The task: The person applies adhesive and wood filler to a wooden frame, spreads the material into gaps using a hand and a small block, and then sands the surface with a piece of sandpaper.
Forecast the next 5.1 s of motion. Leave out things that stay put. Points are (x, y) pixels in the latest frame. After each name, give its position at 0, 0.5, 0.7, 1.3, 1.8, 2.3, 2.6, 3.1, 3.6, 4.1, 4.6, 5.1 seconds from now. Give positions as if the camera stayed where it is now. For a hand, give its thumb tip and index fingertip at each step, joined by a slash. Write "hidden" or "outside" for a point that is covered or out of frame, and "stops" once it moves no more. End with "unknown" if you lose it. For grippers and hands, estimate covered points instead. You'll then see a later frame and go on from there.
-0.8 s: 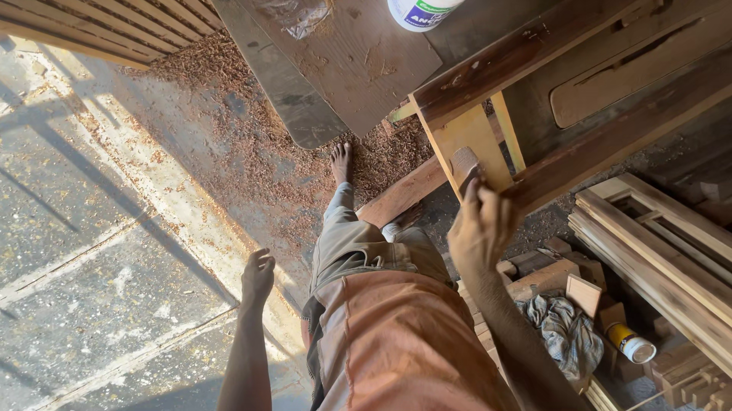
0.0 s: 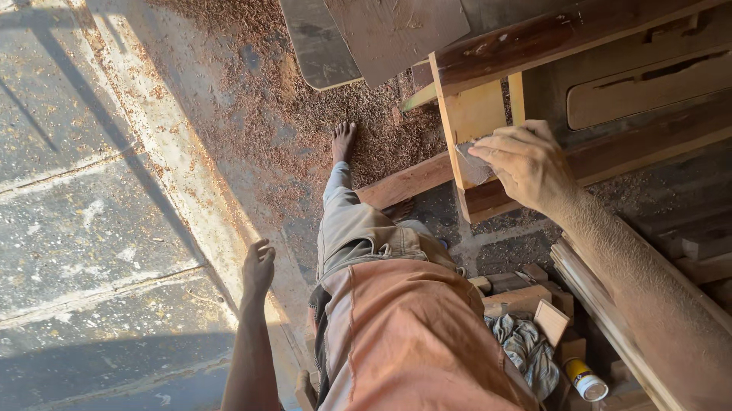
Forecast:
folded piece of sandpaper: (472, 163) (483, 219) (537, 234) (574, 317) (678, 293) (699, 172) (670, 129) (664, 135) (660, 138) (668, 130) stops
left hand: (271, 250)/(265, 241) (310, 233)/(304, 219) (414, 238)/(419, 214) (529, 309)/(592, 340) (575, 232)/(588, 185) (630, 160)/(643, 116) (651, 149)/(659, 107) (647, 144)/(657, 108) (644, 149)/(652, 111) (645, 148)/(654, 110) (650, 145)/(660, 108) (663, 141)/(672, 105)
right hand: (486, 161)/(475, 154) (497, 227)/(488, 220) (564, 243)/(546, 236) (617, 331)/(588, 313) (711, 308)/(711, 300) (724, 185)/(730, 169) (684, 143)/(695, 127) (700, 154)/(705, 134) (685, 152)/(689, 133) (685, 141)/(694, 121) (681, 143)/(685, 125) (720, 129)/(730, 118)

